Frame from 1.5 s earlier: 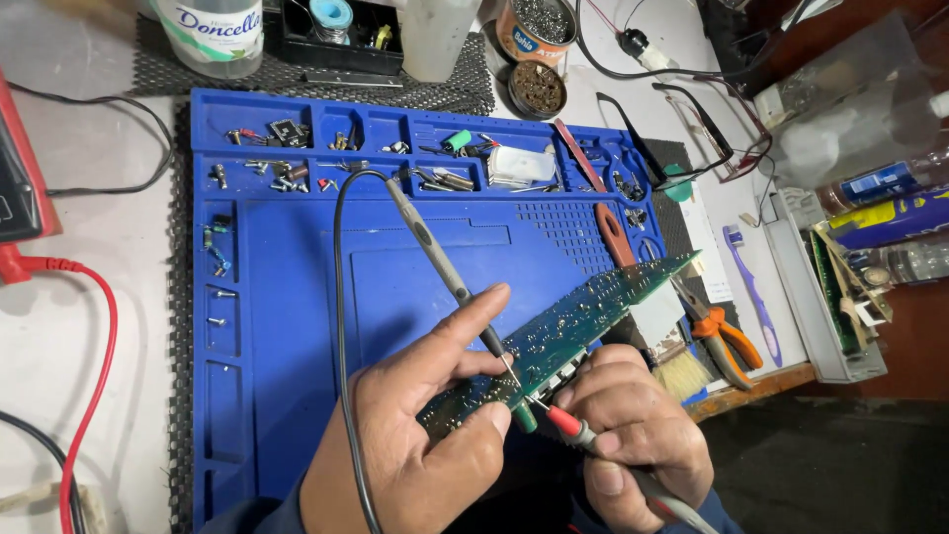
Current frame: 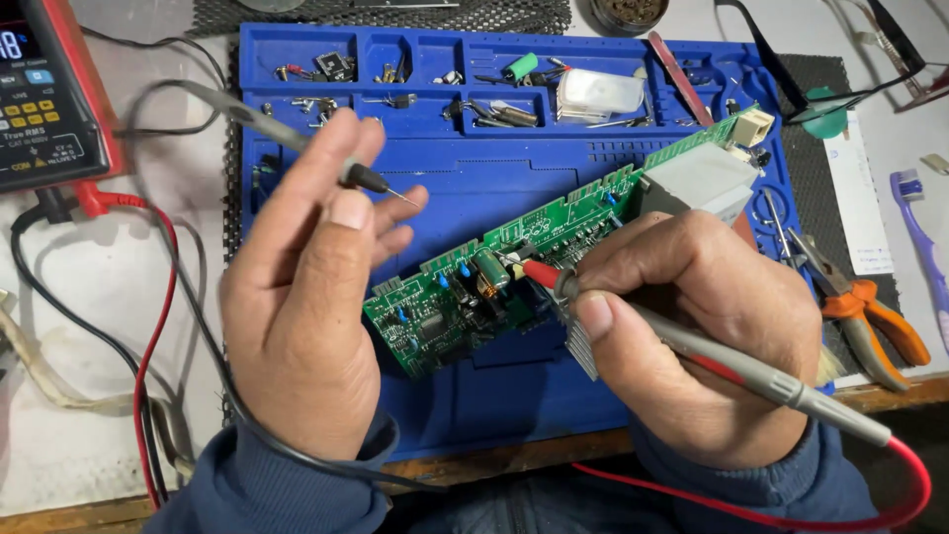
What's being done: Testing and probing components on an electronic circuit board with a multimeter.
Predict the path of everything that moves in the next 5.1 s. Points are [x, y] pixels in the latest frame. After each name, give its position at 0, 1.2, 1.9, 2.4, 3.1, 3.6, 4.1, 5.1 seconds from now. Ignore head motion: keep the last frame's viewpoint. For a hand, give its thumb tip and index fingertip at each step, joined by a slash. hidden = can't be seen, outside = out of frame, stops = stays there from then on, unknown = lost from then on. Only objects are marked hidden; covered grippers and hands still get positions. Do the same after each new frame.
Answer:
green circuit board: [564, 260] [552, 240] stops
grey probe with black tip and lead: [289, 141] [279, 344] [423, 346] [442, 358] [451, 349] [453, 347] [453, 357] [459, 354]
grey probe with red tip and lead: [697, 349] [644, 202] [697, 264] [705, 301] [693, 298] [680, 292] [692, 293] [697, 296]
left hand: [354, 206]/[343, 122] [393, 319]/[385, 294] [452, 344]/[435, 275] [477, 339]/[456, 298] [476, 316]/[466, 285] [476, 304]/[465, 287] [474, 308]/[466, 297] [494, 298]/[481, 297]
right hand: [590, 295]/[602, 295] [546, 193]/[533, 197] [575, 222]/[580, 236] [580, 224]/[584, 240] [569, 228]/[569, 242] [583, 225]/[581, 240] [581, 220]/[578, 236] [589, 224]/[583, 237]

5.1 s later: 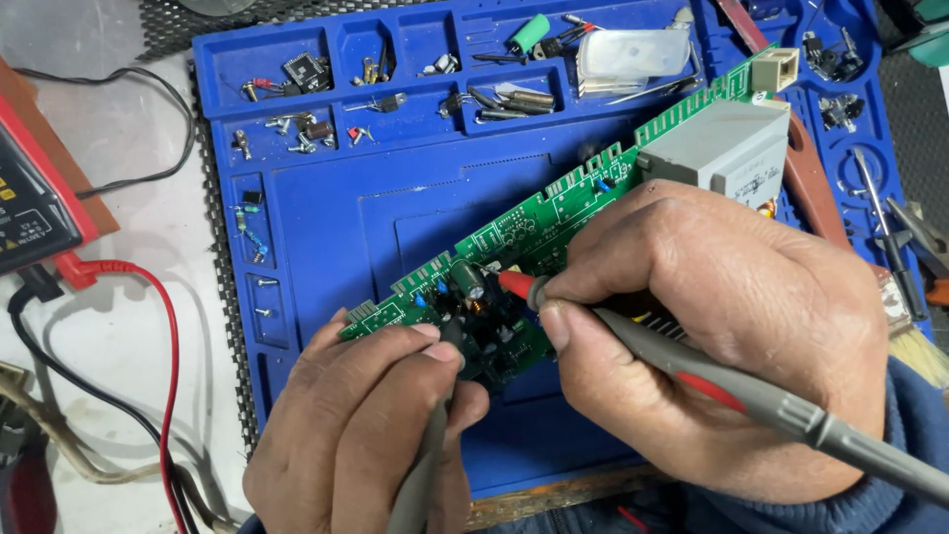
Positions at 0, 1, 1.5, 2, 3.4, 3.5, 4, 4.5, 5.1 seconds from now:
green circuit board: [552, 261] [552, 261] [552, 261] [552, 261] [552, 261] [552, 261] [552, 261] [552, 261] [529, 289]
grey probe with black tip and lead: [432, 442] [444, 443] [437, 465] [433, 477] [437, 505] [437, 504] [416, 495] [336, 431] [272, 487]
grey probe with red tip and lead: [712, 381] [712, 380] [703, 388] [704, 384] [694, 377] [689, 376] [709, 405] [705, 405] [888, 429]
left hand: [471, 366]/[454, 369] [473, 370]/[456, 355] [477, 385]/[449, 370] [488, 379]/[452, 373] [488, 375]/[463, 378] [484, 373]/[459, 380] [475, 389]/[433, 384] [387, 357]/[369, 322] [347, 421]/[333, 391]
right hand: [566, 289]/[566, 297] [562, 300]/[557, 304] [554, 316]/[558, 324] [559, 320]/[570, 328] [565, 333]/[569, 334] [561, 331]/[566, 332] [557, 337]/[573, 336] [559, 331]/[558, 322] [688, 355]/[689, 334]

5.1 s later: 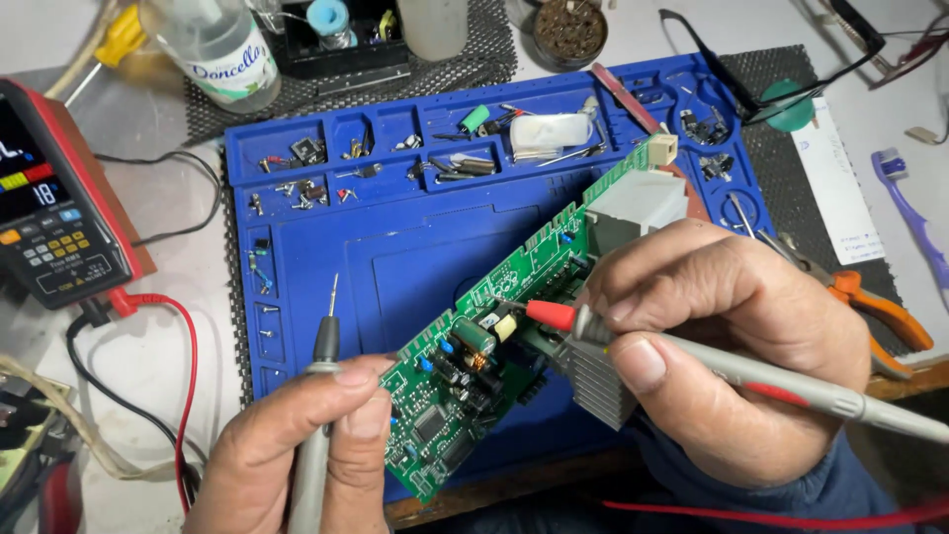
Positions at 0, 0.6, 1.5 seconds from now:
green circuit board: [526, 326] [485, 361] [442, 368]
grey probe with black tip and lead: [314, 445] outside [198, 431]
grey probe with red tip and lead: [764, 381] [861, 425] [737, 531]
left hand: [376, 400]/[368, 376] [359, 350]/[346, 310] [371, 282]/[380, 268]
right hand: [629, 339]/[630, 326] [737, 392]/[699, 357] [662, 526]/[629, 464]

